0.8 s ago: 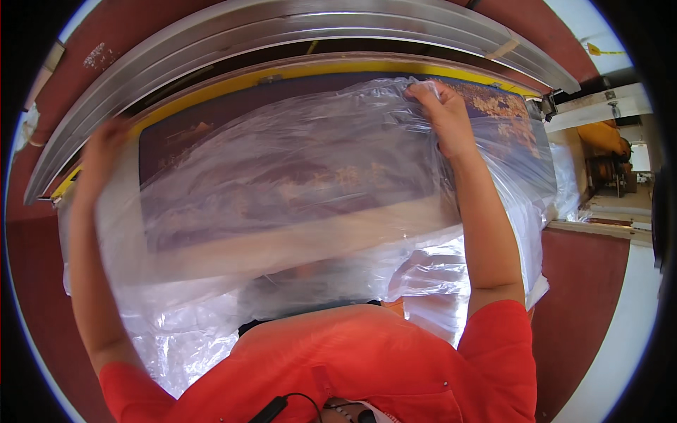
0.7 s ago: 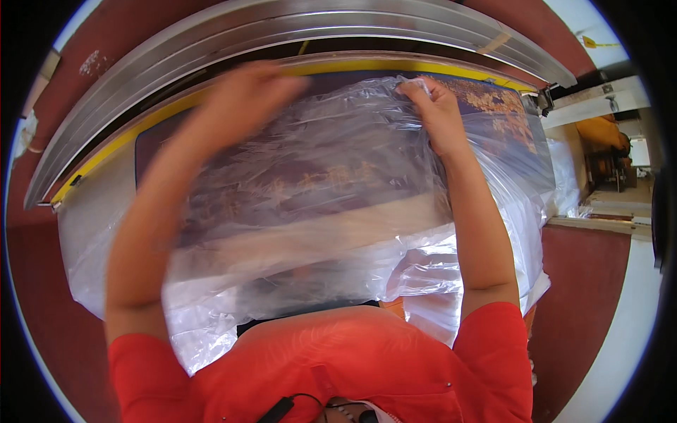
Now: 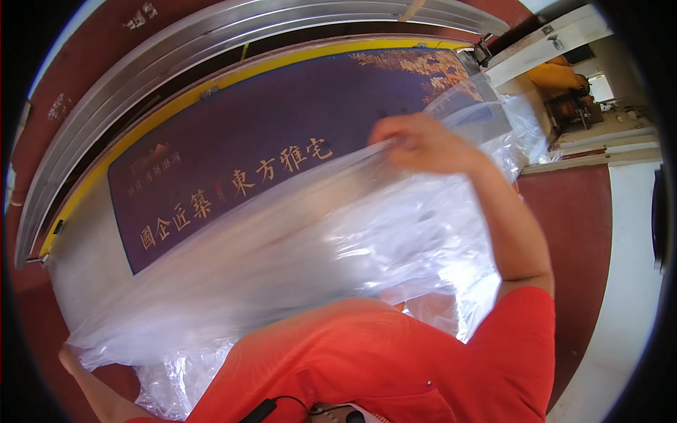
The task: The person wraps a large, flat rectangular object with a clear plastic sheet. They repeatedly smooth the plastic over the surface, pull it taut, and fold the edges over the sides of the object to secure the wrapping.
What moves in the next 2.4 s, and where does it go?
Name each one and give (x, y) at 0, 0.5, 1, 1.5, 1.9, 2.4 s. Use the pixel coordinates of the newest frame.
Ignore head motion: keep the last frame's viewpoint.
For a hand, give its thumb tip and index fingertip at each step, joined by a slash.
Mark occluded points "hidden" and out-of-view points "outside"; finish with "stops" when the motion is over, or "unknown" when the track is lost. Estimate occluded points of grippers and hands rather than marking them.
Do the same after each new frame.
clear plastic sheet: (301, 249) (271, 226) (198, 269) (204, 268) (226, 274) (288, 224)
left hand: (61, 328)/(64, 331) (56, 247)/(54, 250) (61, 242)/(59, 243) (63, 244)/(61, 246) (61, 244)/(58, 246) (60, 260)/(58, 261)
right hand: (389, 158)/(383, 147) (462, 107)/(465, 86) (373, 46)/(371, 43) (161, 341)/(172, 327) (545, 160)/(543, 155) (480, 120)/(487, 108)

